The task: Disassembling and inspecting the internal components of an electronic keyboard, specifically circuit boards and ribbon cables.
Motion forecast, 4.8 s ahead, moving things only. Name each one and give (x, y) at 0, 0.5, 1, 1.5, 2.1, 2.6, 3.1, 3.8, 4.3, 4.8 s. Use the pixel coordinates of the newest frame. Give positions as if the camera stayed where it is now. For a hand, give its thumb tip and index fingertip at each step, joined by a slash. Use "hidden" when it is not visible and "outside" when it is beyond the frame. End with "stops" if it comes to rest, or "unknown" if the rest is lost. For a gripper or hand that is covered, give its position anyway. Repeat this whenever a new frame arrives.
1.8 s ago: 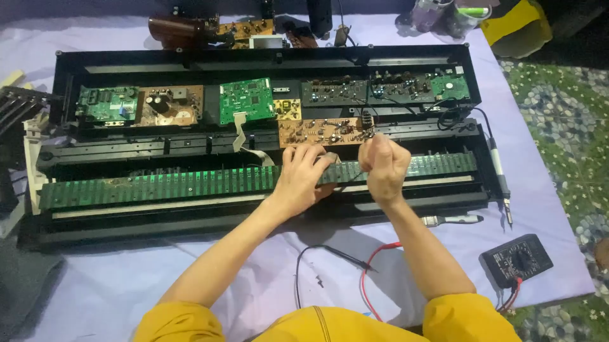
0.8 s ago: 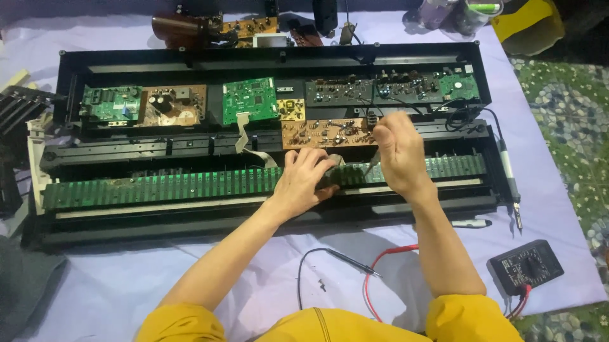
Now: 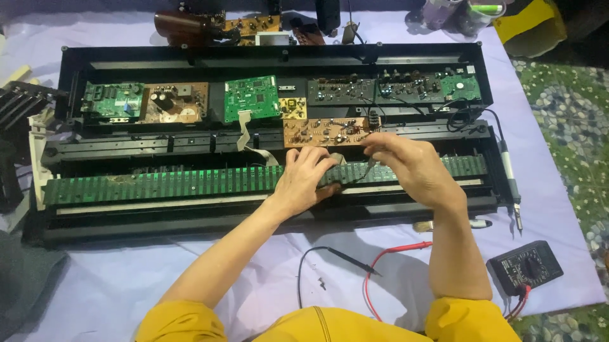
metal tweezers: (370, 165) (372, 164) (372, 166) (378, 162) (375, 166) (376, 163) (375, 163) (372, 168) (371, 162) (358, 167)
left hand: (335, 188)/(334, 164) (336, 186)/(333, 163) (334, 188)/(333, 164) (334, 186)/(334, 162) (336, 186)/(334, 163) (336, 185)/(335, 163) (337, 186)/(334, 164) (318, 194)/(335, 168) (326, 198)/(329, 173) (266, 234)/(262, 215)
right hand: (379, 154)/(364, 140) (374, 145)/(363, 138) (374, 152)/(365, 147) (380, 142)/(370, 136) (378, 147)/(368, 138) (383, 137)/(375, 135) (377, 138)/(373, 133) (374, 154)/(364, 149) (369, 146)/(364, 136) (340, 137)/(334, 135)

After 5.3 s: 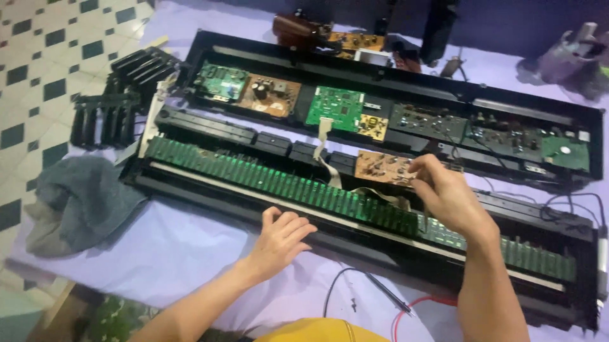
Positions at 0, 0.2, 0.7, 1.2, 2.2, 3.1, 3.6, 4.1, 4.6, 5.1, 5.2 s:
metal tweezers: (425, 213) (427, 212) (439, 205) (430, 209) (438, 193) (440, 216) (439, 219) (447, 215) (440, 217) (447, 212) (447, 214)
left hand: (312, 240)/(313, 229) (323, 254)/(316, 231) (349, 149)/(352, 136) (355, 132)/(358, 134) (382, 192)/(377, 180) (394, 234)/(396, 209) (398, 235)/(392, 210) (400, 232)/(392, 210) stops
right hand: (416, 182)/(412, 173) (416, 180)/(413, 174) (416, 173)/(413, 163) (412, 179)/(409, 167) (438, 173)/(441, 160) (441, 197)/(438, 192) (438, 199)/(435, 197) (453, 193)/(450, 191) (441, 197)/(436, 193) (452, 193)/(447, 183) (458, 201)/(441, 181)

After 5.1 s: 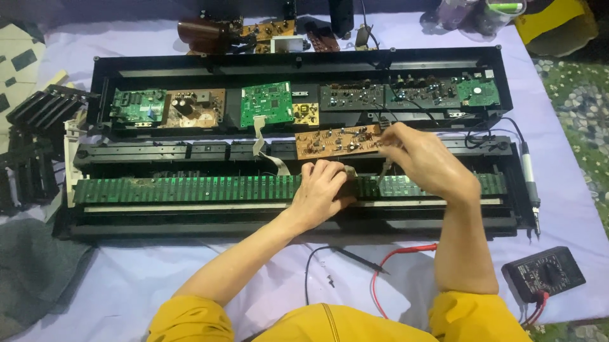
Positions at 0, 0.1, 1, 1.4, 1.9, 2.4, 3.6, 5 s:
metal tweezers: (385, 168) (385, 169) (385, 180) (385, 179) (428, 184) (428, 184) (345, 167) (318, 171)
left hand: (350, 199)/(342, 181) (353, 199)/(343, 180) (351, 199)/(349, 178) (352, 194)/(349, 175) (314, 167)/(307, 127) (310, 164)/(310, 133) (307, 185)/(308, 170) (311, 202)/(304, 180)
right hand: (384, 149)/(379, 142) (390, 155)/(372, 141) (386, 169)/(381, 162) (386, 165)/(385, 159) (409, 131)/(406, 126) (401, 135)/(398, 133) (355, 151)/(348, 146) (313, 153)/(310, 153)

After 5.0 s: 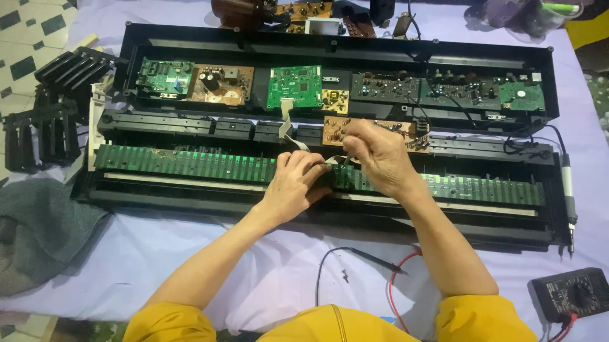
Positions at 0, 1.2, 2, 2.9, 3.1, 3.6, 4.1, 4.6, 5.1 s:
metal tweezers: (346, 159) (353, 152) (346, 158) (341, 146) (340, 144) hidden hidden hidden (350, 157)
left hand: (331, 191)/(327, 169) (338, 171)/(338, 165) (338, 170)/(339, 167) (336, 168)/(333, 169) (340, 169)/(333, 171) (340, 170)/(336, 168) (342, 170)/(340, 166) stops
right hand: (345, 138)/(339, 139) (345, 133)/(344, 123) (347, 123)/(333, 124) (329, 137)/(339, 132) (323, 147)/(332, 130) (330, 147)/(323, 137) (341, 144)/(328, 131) (339, 146)/(327, 133) (348, 131)/(339, 125)

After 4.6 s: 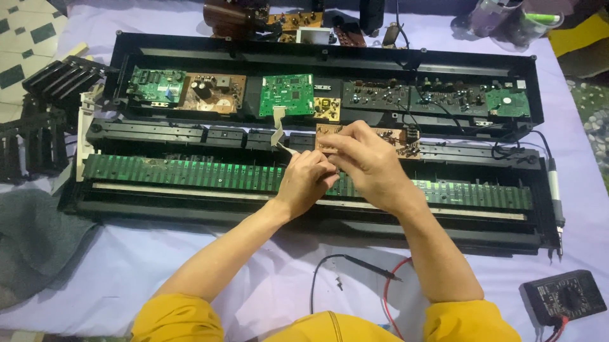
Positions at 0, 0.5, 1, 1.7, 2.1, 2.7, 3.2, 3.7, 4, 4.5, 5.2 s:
metal tweezers: hidden (342, 165) hidden hidden hidden hidden hidden (344, 160) (339, 167) (347, 159) (358, 147)
left hand: (335, 176)/(332, 173) (333, 176)/(333, 173) (335, 177)/(333, 174) (332, 176)/(334, 174) (336, 175)/(331, 174) (334, 178)/(334, 173) (334, 180)/(332, 174) (337, 182)/(334, 168) (339, 185)/(336, 169) (334, 183)/(333, 174) (307, 151)/(310, 148)
right hand: (331, 154)/(318, 142) (339, 139)/(330, 134) (337, 167)/(318, 157) (334, 158)/(319, 151) (343, 165)/(323, 164) (338, 154)/(325, 143) (335, 154)/(328, 145) (342, 139)/(340, 131) (346, 164)/(325, 147) (336, 158)/(326, 149) (374, 135)/(373, 130)

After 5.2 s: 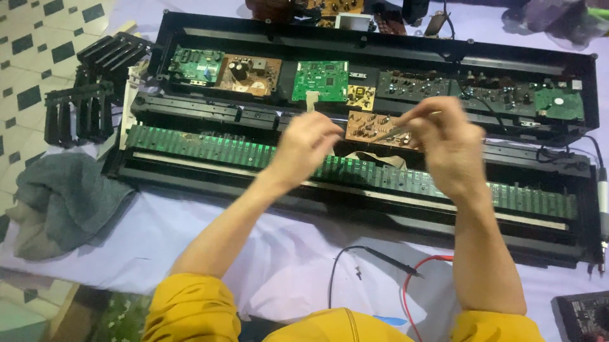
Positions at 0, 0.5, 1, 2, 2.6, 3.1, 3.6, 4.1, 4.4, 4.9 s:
metal tweezers: (394, 132) (308, 143) (245, 141) (348, 147) (410, 163) (415, 169) (434, 172) stops
left hand: (338, 136)/(342, 133) (257, 142)/(262, 141) (213, 134)/(217, 130) (294, 156)/(296, 152) (353, 179)/(354, 169) stops
right hand: (411, 121)/(412, 115) (306, 125)/(307, 118) (242, 129)/(243, 125) (350, 123)/(351, 117) (416, 140)/(415, 135) (419, 146)/(417, 139) (432, 146)/(430, 142) (440, 141)/(436, 137) (443, 142)/(441, 139) (442, 142)/(443, 139)

